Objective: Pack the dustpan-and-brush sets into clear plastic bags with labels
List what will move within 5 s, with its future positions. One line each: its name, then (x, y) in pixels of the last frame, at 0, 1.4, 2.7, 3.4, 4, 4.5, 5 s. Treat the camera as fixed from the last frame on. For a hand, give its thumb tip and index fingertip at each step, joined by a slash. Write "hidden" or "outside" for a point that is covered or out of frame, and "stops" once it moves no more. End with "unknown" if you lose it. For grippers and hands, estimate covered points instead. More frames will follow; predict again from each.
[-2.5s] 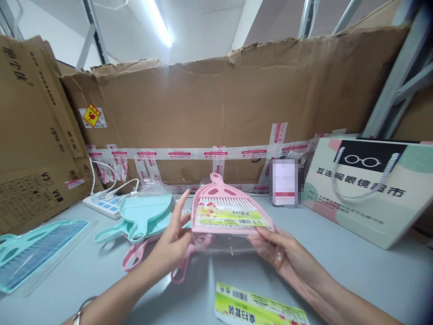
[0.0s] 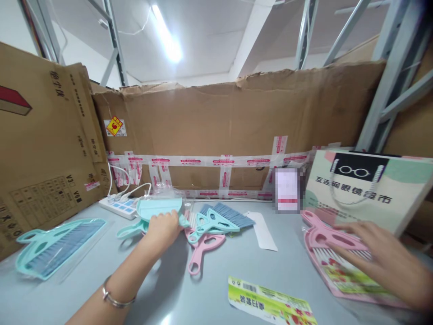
mint green dustpan: (160, 211) (174, 186) (176, 188) (222, 248) (204, 245) (229, 259) (223, 252)
mint green brush with blue bristles: (227, 218) (228, 217) (227, 207) (225, 235) (231, 231) (229, 247) (221, 243)
left hand: (184, 223)/(183, 220) (159, 185)/(157, 181) (162, 189)/(161, 182) (210, 213)/(215, 211) (201, 207)/(205, 208) (213, 219)/(218, 217) (211, 216)/(214, 220)

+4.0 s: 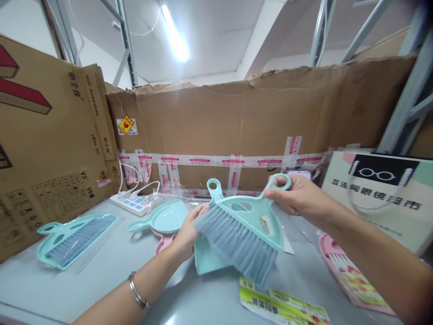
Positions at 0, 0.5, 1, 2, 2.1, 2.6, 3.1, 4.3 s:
mint green dustpan: (215, 244) (241, 259) (234, 252) (226, 253) (220, 240) (204, 209) (200, 208) (212, 216)
mint green brush with blue bristles: (244, 231) (240, 247) (231, 243) (227, 244) (219, 230) (202, 204) (198, 202) (209, 209)
left hand: (211, 206)/(215, 207) (224, 218)/(228, 216) (222, 215)/(224, 219) (221, 223)/(220, 218) (214, 214)/(213, 212) (189, 194)/(189, 193) (187, 193)/(186, 192) (197, 197)/(197, 195)
right hand: (259, 193)/(273, 198) (230, 203)/(235, 201) (226, 216)/(225, 220) (229, 203)/(226, 208) (242, 199)/(239, 197) (253, 228)/(253, 217) (252, 232)/(249, 223) (280, 313)/(280, 294)

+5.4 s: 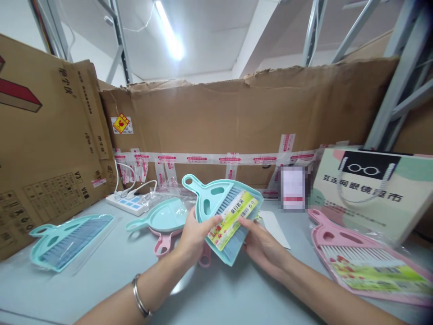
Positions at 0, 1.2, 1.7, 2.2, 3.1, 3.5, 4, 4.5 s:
mint green dustpan: (225, 217) (242, 217) (238, 230) (242, 227) (255, 205) (250, 207) stops
mint green brush with blue bristles: (219, 207) (233, 209) (225, 224) (231, 221) (247, 196) (243, 199) stops
green and yellow label card: (233, 219) (253, 216) (245, 228) (247, 223) (266, 201) (262, 203) stops
mint green dustpan: (166, 217) (168, 198) (201, 227) (209, 249) (203, 208) (224, 224) stops
clear plastic bag: hidden hidden hidden hidden (173, 202) (173, 202) (173, 200) (183, 193)
left hand: (225, 215)/(214, 205) (147, 186)/(148, 187) (185, 199)/(185, 209) (190, 212)/(190, 216) (179, 198)/(176, 203) (176, 216)/(186, 203) (185, 216)/(190, 213) (170, 197)/(179, 193)
right hand: (237, 217)/(234, 211) (251, 213)/(246, 207) (246, 221)/(239, 215) (246, 222)/(242, 215) (261, 203)/(259, 195) (258, 207)/(255, 198) stops

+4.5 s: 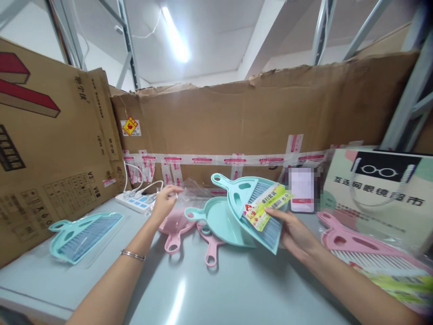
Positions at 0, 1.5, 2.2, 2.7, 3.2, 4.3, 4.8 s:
mint green dustpan: (256, 209) (246, 225) (246, 216) (247, 216) (237, 218) stops
mint green brush with blue bristles: (248, 201) (236, 215) (239, 207) (241, 205) (233, 205) stops
green and yellow label card: (267, 206) (257, 221) (259, 214) (249, 225) (237, 222) (236, 227) (237, 223)
clear plastic bag: (189, 192) (194, 198) (230, 197) (234, 195) (232, 194) (230, 196) (227, 195)
left hand: (176, 197)/(185, 193) (185, 183)/(198, 185) (241, 225)/(230, 203) (238, 220)/(231, 203) (224, 224)/(220, 199) (224, 218)/(225, 219) (224, 213)/(226, 215)
right hand: (263, 210)/(260, 200) (254, 220)/(248, 211) (252, 217)/(251, 210) (249, 222)/(250, 215) (255, 218)/(249, 209) (252, 227)/(248, 209) (251, 222)/(251, 211)

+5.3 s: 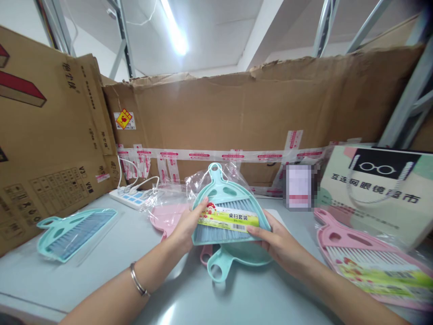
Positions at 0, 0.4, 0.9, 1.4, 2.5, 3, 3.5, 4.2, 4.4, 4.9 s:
mint green dustpan: (228, 212) (233, 212) (235, 216) (235, 218) (251, 253) (234, 225) (235, 221) (239, 222) (237, 221) (229, 203)
mint green brush with blue bristles: (225, 200) (230, 200) (233, 204) (233, 205) (248, 241) (232, 212) (232, 207) (238, 217) (236, 216) (228, 195)
green and yellow label card: (229, 218) (233, 214) (236, 221) (237, 221) (251, 251) (236, 223) (234, 218) (235, 205) (234, 208) (233, 200)
clear plastic bag: (222, 191) (227, 192) (228, 194) (228, 198) (244, 220) (231, 208) (231, 204) (236, 207) (234, 209) (229, 205)
left hand: (211, 199)/(216, 206) (223, 213)/(221, 206) (224, 225)/(221, 210) (228, 219)/(223, 209) (237, 234)/(236, 228) (222, 212)/(221, 209) (214, 206)/(215, 206) (223, 214)/(220, 204) (218, 214)/(215, 205) (219, 215)/(218, 202)
right hand: (245, 224)/(243, 210) (246, 216)/(244, 209) (250, 210)/(248, 210) (247, 210)/(243, 215) (240, 216)/(236, 218) (249, 214)/(248, 197) (248, 208)/(246, 207) (249, 210)/(248, 208) (248, 211)/(244, 206) (249, 211)/(245, 203)

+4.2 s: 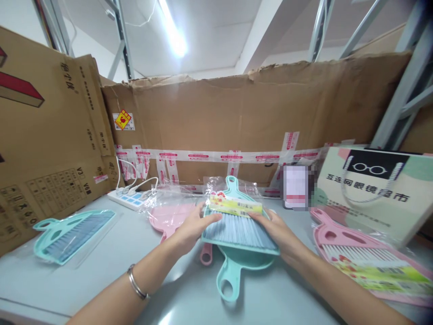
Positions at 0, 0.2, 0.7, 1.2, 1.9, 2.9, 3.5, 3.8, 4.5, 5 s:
mint green dustpan: (238, 222) (236, 221) (228, 203) (229, 198) (227, 194) hidden hidden (358, 253) stops
mint green brush with blue bristles: (237, 218) (235, 216) (227, 196) (228, 191) (226, 186) hidden hidden (351, 244) stops
green and yellow label card: (234, 205) (233, 208) (232, 200) (231, 198) (234, 200) hidden hidden (365, 264) stops
mint green dustpan: (245, 257) (245, 257) (245, 257) (245, 257) (245, 257) (245, 257) (245, 257) (245, 257) (244, 241) (261, 176)
clear plastic bag: (235, 208) (233, 209) (228, 205) (229, 204) (227, 195) hidden hidden (355, 254) stops
left hand: (222, 214)/(219, 205) (217, 214)/(214, 206) (218, 215)/(217, 202) (212, 203)/(213, 199) (208, 202)/(205, 207) (207, 200)/(209, 201) (202, 216)/(204, 220) (209, 218)/(208, 225) (204, 228)/(205, 229) (215, 216)/(218, 204)
right hand: (248, 211)/(246, 208) (247, 211)/(243, 207) (247, 211)/(244, 204) (246, 214)/(249, 211) (249, 218)/(255, 189) unknown

